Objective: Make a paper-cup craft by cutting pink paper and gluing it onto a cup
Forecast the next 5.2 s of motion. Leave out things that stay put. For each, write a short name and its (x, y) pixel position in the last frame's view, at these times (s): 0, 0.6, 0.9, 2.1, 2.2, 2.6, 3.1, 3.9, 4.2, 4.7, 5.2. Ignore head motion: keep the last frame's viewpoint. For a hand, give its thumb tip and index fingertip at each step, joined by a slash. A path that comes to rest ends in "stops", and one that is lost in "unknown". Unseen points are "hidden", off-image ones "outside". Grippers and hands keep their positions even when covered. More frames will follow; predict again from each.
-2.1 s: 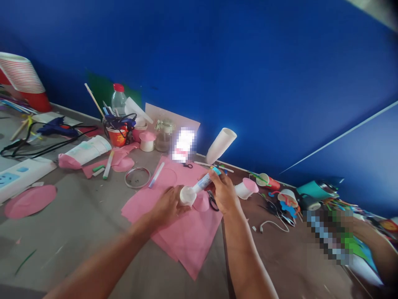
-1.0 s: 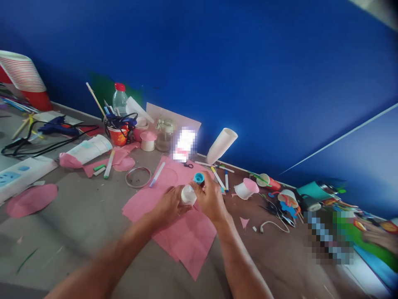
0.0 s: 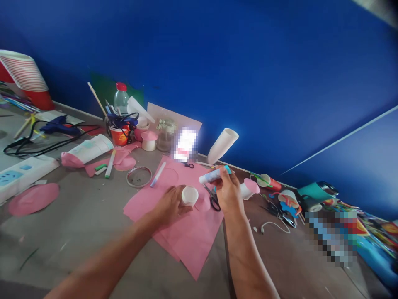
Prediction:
glue tube with blue end: (214, 174) (218, 181) (215, 189) (205, 196) (206, 195) (215, 192) (215, 191) (212, 192) (210, 193) stops
left hand: (190, 208)/(189, 190) (190, 206)/(189, 190) (190, 210)/(189, 186) (189, 195)/(190, 196) (188, 195)/(189, 196) (186, 193)/(190, 194) (184, 196)/(192, 194) (185, 202)/(194, 186) (189, 209)/(199, 186) (191, 212)/(197, 183) (194, 215)/(200, 186)
right hand: (220, 166)/(215, 169) (226, 182)/(225, 180) (223, 189)/(223, 186) (213, 196)/(213, 191) (215, 195)/(215, 190) (223, 193)/(222, 188) (222, 193)/(223, 189) (219, 194)/(221, 189) (216, 194)/(216, 189) stops

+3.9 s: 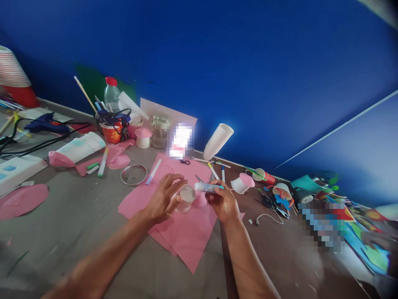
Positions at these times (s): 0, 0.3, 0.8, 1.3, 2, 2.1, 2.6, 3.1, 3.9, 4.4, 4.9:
glue tube with blue end: (208, 188) (206, 188) (203, 187) (204, 186) (202, 185) (203, 185) (211, 183) (231, 178) (233, 184) stops
left hand: (181, 198)/(190, 182) (184, 205)/(194, 182) (187, 208)/(193, 179) (190, 211)/(195, 181) (192, 212)/(195, 181) (191, 211)/(194, 180) (178, 184)/(179, 186) (174, 180)/(172, 187) (171, 204)/(181, 187) (185, 211)/(185, 187) (184, 208)/(184, 185)
right hand: (215, 189)/(216, 184) (212, 189)/(212, 185) (212, 187)/(211, 185) (212, 186)/(212, 184) (210, 184)/(206, 187) (210, 183)/(206, 188) (219, 178)/(215, 187) (224, 183)/(225, 179) (226, 187)/(230, 188) (223, 186)/(227, 186) (223, 192)/(227, 191)

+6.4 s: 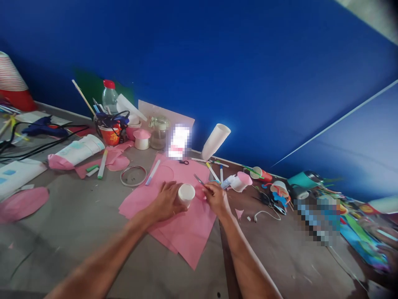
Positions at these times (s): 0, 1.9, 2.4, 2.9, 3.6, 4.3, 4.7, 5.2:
shallow pink paper cone: (200, 194) (182, 191) (182, 193) (184, 192) stops
right hand: (204, 188)/(201, 188) (181, 199)/(174, 186) (187, 196)/(184, 179) (186, 189)/(187, 178) (184, 191)/(189, 177) (197, 183)/(199, 191) (195, 186)/(199, 193) (194, 186)/(200, 193)

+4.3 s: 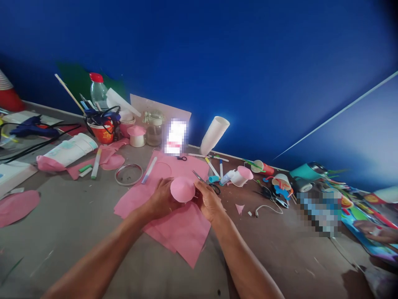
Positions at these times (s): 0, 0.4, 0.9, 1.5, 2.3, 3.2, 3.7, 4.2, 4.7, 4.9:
left hand: (182, 202)/(182, 185) (182, 202)/(183, 187) (182, 204)/(182, 186) (180, 203)/(182, 188) (180, 201)/(185, 192) (179, 201)/(183, 195) (179, 201)/(182, 193) (178, 201)/(182, 191) (180, 202)/(183, 193) (180, 205)/(181, 187)

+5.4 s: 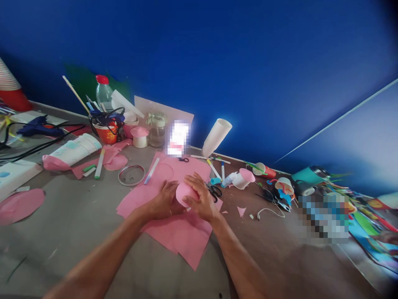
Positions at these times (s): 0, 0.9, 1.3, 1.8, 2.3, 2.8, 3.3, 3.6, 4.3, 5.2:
small white paper cup: hidden (187, 208) hidden hidden hidden hidden hidden hidden (182, 198) (166, 170)
shallow pink paper cone: (185, 194) (186, 194) (187, 193) (186, 194) (186, 193) (186, 194) (179, 179) (181, 181) (183, 183) (162, 157)
left hand: (183, 210)/(186, 189) (184, 207)/(184, 191) (184, 207)/(187, 191) (186, 206)/(187, 192) (187, 206)/(185, 193) (186, 206)/(184, 192) (181, 192)/(179, 174) (180, 194)/(180, 174) (183, 196)/(181, 178) (163, 166)/(155, 156)
right hand: (182, 197)/(183, 180) (194, 194)/(190, 175) (183, 200)/(184, 181) (183, 198)/(185, 181) (183, 195)/(184, 182) (196, 190)/(198, 172) (190, 190)/(190, 178) (188, 193)/(187, 178) (202, 179)/(196, 176) (186, 194)/(181, 186)

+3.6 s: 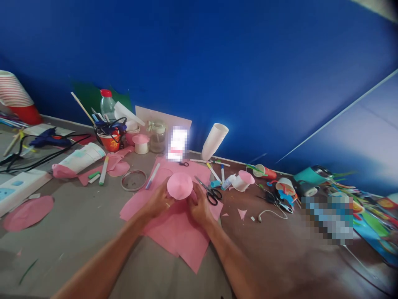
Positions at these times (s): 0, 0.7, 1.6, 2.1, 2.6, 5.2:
small white paper cup: hidden (182, 201) (166, 175) (137, 157) (139, 157) hidden
shallow pink paper cone: (180, 185) (182, 187) (161, 163) (133, 148) (136, 148) hidden
left hand: (180, 198)/(180, 178) (183, 200)/(181, 182) (163, 171)/(156, 161) (138, 157)/(127, 148) unknown
right hand: (188, 196)/(186, 182) (201, 183)/(195, 179) (186, 197)/(181, 190) (184, 199)/(178, 192) (183, 199)/(178, 193) (180, 202)/(177, 200)

